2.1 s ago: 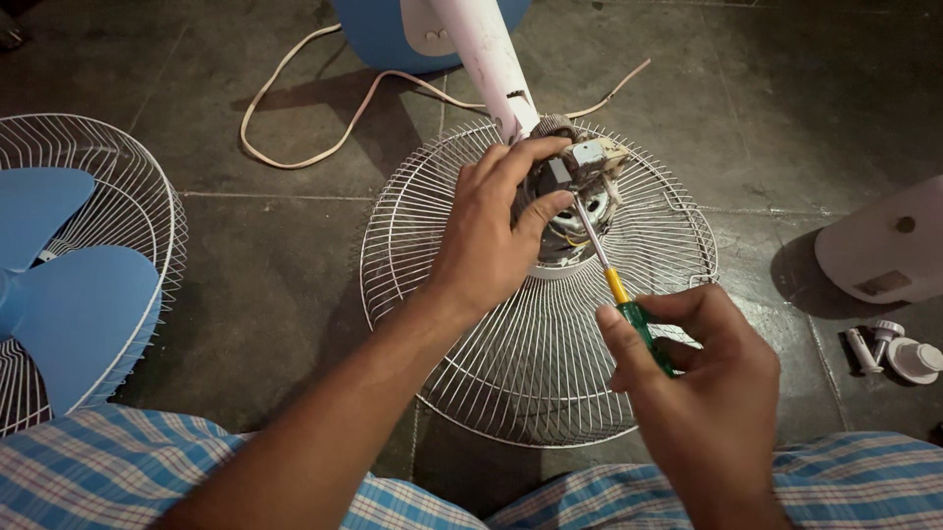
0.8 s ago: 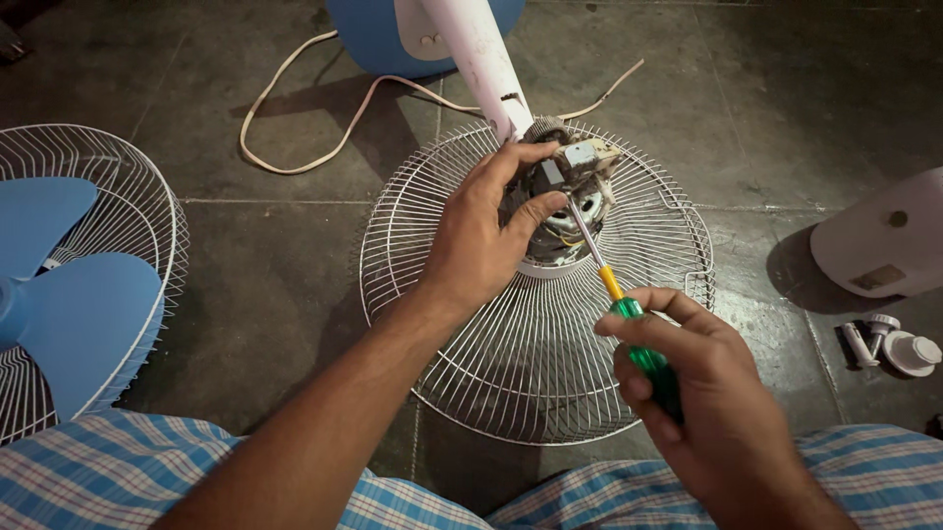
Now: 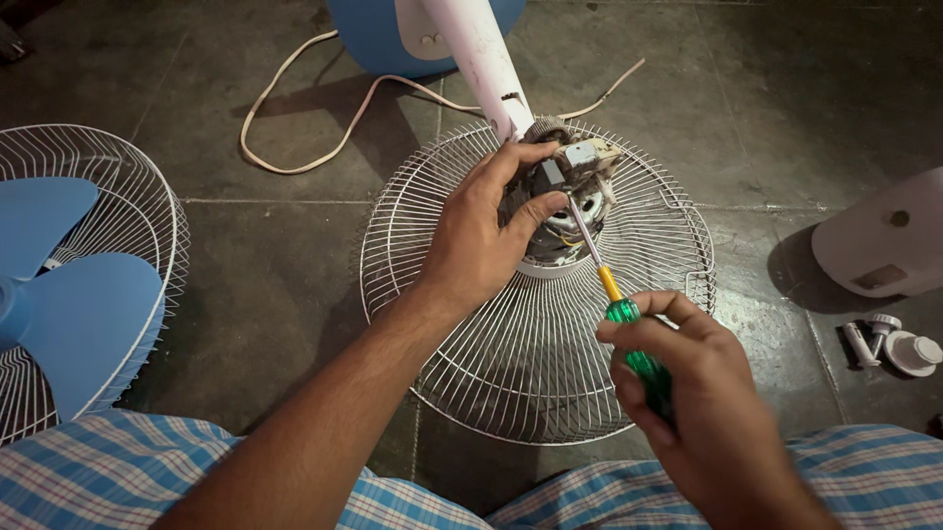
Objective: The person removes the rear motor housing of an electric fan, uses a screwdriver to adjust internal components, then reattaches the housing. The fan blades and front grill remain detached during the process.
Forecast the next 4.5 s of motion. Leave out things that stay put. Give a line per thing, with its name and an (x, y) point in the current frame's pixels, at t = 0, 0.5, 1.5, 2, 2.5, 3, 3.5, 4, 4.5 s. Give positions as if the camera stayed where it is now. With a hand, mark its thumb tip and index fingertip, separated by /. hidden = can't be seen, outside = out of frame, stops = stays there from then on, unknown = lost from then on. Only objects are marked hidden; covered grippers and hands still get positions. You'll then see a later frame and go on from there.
right hand: (610, 324)/(622, 312) (614, 312)/(618, 322) (627, 303)/(616, 337) (609, 315)/(639, 325) (622, 310)/(612, 323) (600, 314)/(635, 327) (595, 307)/(612, 318) (610, 307)/(607, 319) (600, 307)/(639, 319)

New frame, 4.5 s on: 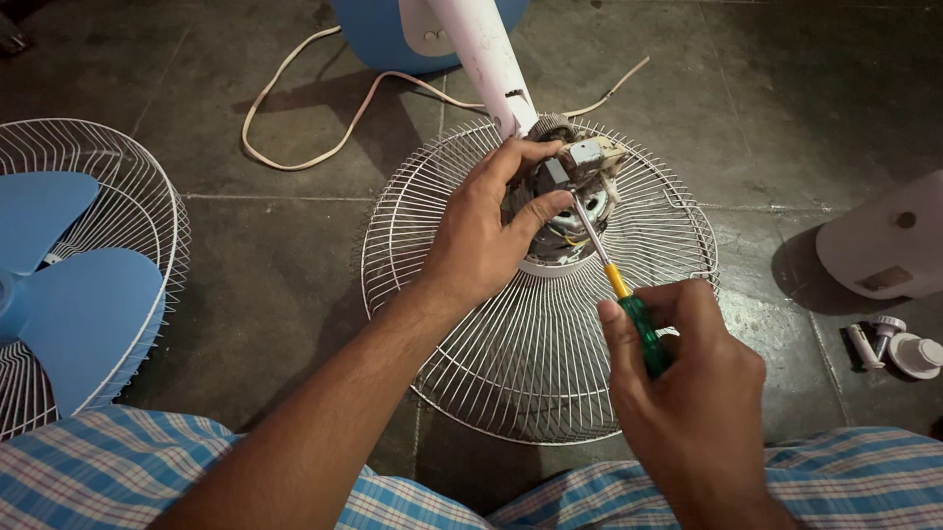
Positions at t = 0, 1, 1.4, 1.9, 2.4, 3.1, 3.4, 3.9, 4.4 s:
left hand: (569, 198)/(556, 154) (571, 199)/(560, 155) (571, 199)/(560, 155) (572, 198)/(559, 150) (571, 198)/(558, 155) (574, 193)/(547, 166) (571, 193)/(543, 172) (573, 196)/(546, 154) (573, 193)/(545, 173)
right hand: (603, 306)/(642, 318) (605, 315)/(630, 308) (611, 308)/(608, 309) (607, 319)/(622, 302) (595, 300)/(608, 306) (606, 313)/(631, 312) (602, 306)/(613, 309) (610, 312)/(619, 306) (615, 306)/(613, 315)

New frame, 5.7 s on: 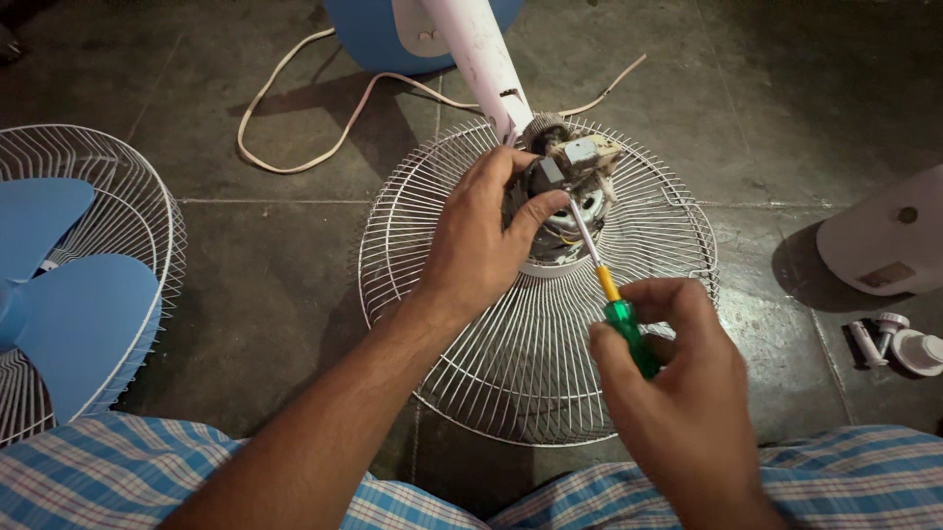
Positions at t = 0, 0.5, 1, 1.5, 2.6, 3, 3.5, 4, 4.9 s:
green-handled screwdriver: (610, 289) (606, 286) (603, 290) (610, 284) (619, 287) (676, 279) (899, 271) (939, 324) (875, 373)
table fan body with blue base and rear grille: (554, 212) (552, 210) (554, 211) (553, 210) (554, 211) (557, 209) (563, 209) (575, 204) (575, 204)
left hand: (565, 194)/(537, 172) (565, 194)/(539, 173) (565, 195)/(537, 171) (563, 195)/(538, 173) (563, 197)/(541, 173) (565, 196)/(541, 164) (557, 198)/(532, 158) (795, 321)/(789, 271) (938, 320)/(879, 348)
right hand: (596, 322)/(622, 298) (592, 312)/(619, 302) (587, 321)/(603, 300) (594, 313)/(621, 294) (600, 307)/(614, 309) (661, 294)/(663, 300) (842, 246)/(812, 259) (886, 331)/(876, 312) (826, 335)/(841, 350)

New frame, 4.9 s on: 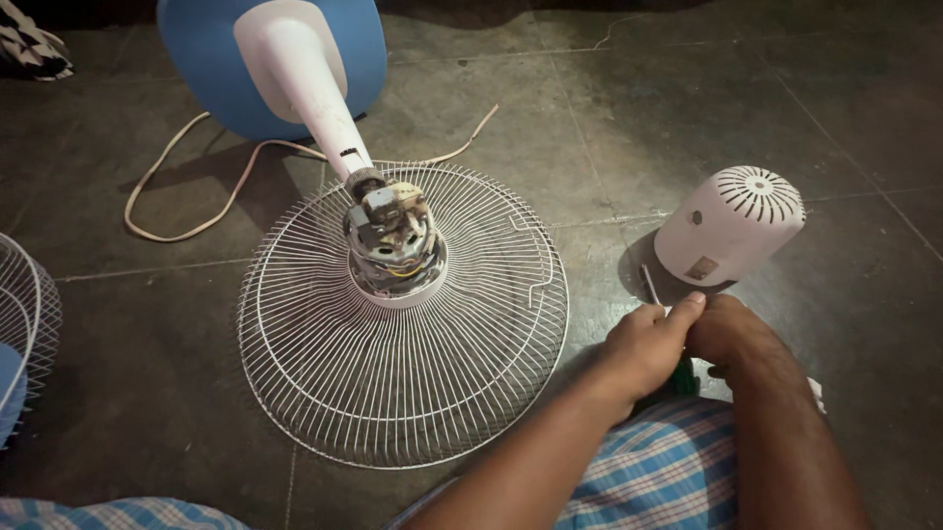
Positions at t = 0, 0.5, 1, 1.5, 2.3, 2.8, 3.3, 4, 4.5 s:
green-handled screwdriver: (672, 350) (671, 340) (650, 327) stops
table fan body with blue base and rear grille: (390, 236) (390, 236) (390, 236) (390, 236) (388, 234) (381, 248) (383, 255) (376, 263) (379, 254)
left hand: (697, 299)/(682, 329) (656, 356)/(616, 325) (374, 265)/(375, 260) (347, 168)/(379, 115) (310, 210)/(319, 162) (258, 265)/(269, 238) (270, 285)/(275, 250) (329, 320)/(300, 226) (367, 318)/(342, 233)
right hand: (662, 325)/(679, 336) (648, 311)/(675, 321) (598, 291)/(654, 255) (379, 315)/(460, 211) (395, 306)/(426, 214) (440, 294)/(443, 205) (442, 300)/(437, 215) (692, 197)/(817, 122) (705, 225)/(787, 185)

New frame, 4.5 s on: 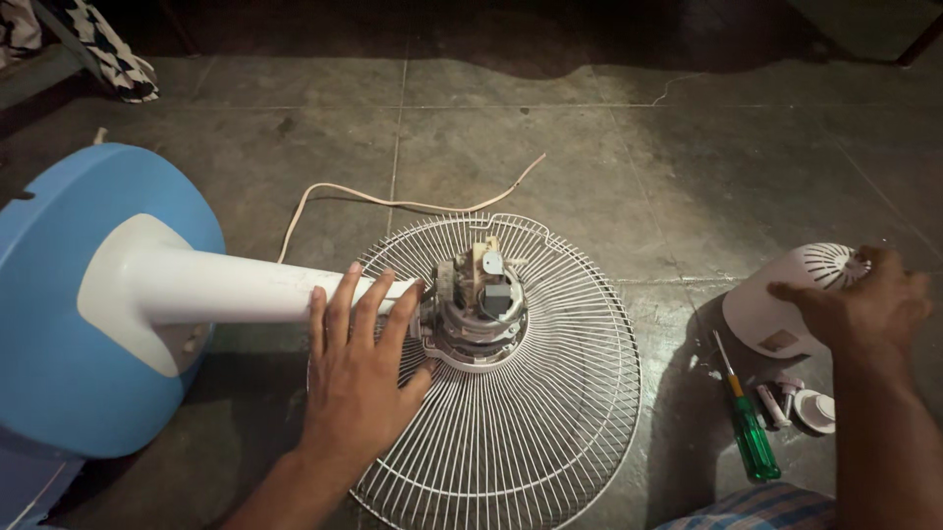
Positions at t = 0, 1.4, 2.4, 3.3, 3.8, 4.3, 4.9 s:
table fan body with blue base and rear grille: (454, 312) (435, 320) (310, 350) stops
white vented motor housing: (793, 299) (646, 256) (491, 339) (466, 287) (434, 284) (439, 375) (485, 323)
left hand: (429, 372)/(415, 285) (435, 389)/(409, 280) (366, 343)/(432, 330) (379, 379)/(425, 336) (358, 369)/(415, 327) (317, 343)/(408, 341) (351, 317)/(363, 314)
right hand: (775, 291)/(870, 258) (665, 241)/(711, 168) (475, 451)/(529, 247) (455, 414)/(525, 290) (441, 426)/(508, 318) (471, 498)/(510, 250) (457, 432)/(531, 251)

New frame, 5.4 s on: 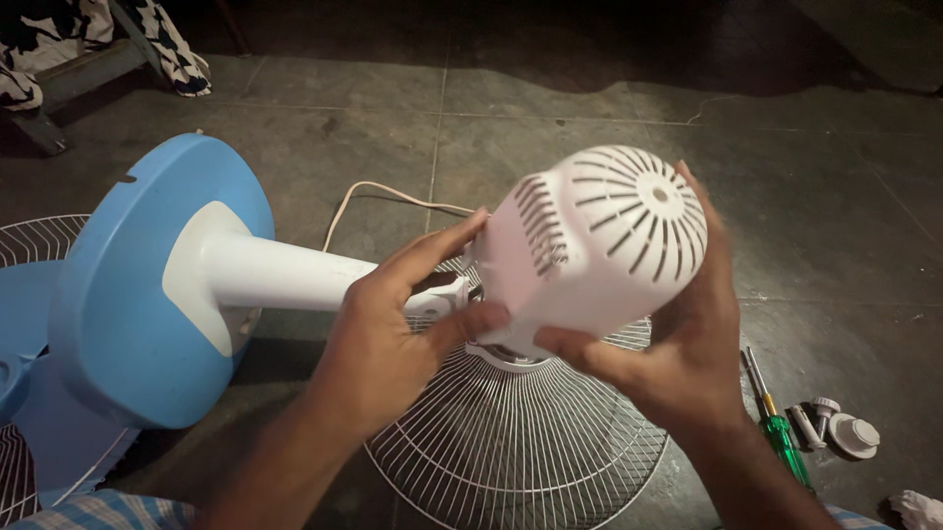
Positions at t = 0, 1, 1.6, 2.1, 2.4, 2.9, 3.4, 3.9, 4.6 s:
table fan body with blue base and rear grille: (442, 303) (384, 273) (380, 276) (367, 277) (371, 276) (379, 282) stops
white vented motor housing: (586, 250) (538, 260) (541, 263) (532, 272) (533, 275) (544, 281) stops
left hand: (506, 322)/(480, 214) (504, 331)/(464, 239) (504, 327)/(469, 241) (493, 339)/(465, 241) (497, 341)/(468, 249) (491, 351)/(472, 243) (495, 348)/(477, 255) (493, 343)/(481, 259) (494, 347)/(477, 274)
right hand: (552, 341)/(675, 172) (511, 324)/(579, 225) (515, 324)/(581, 225) (508, 334)/(572, 232) (510, 345)/(557, 254) (511, 353)/(547, 276) (510, 356)/(552, 276) (510, 352)/(559, 273) (511, 348)/(562, 267)

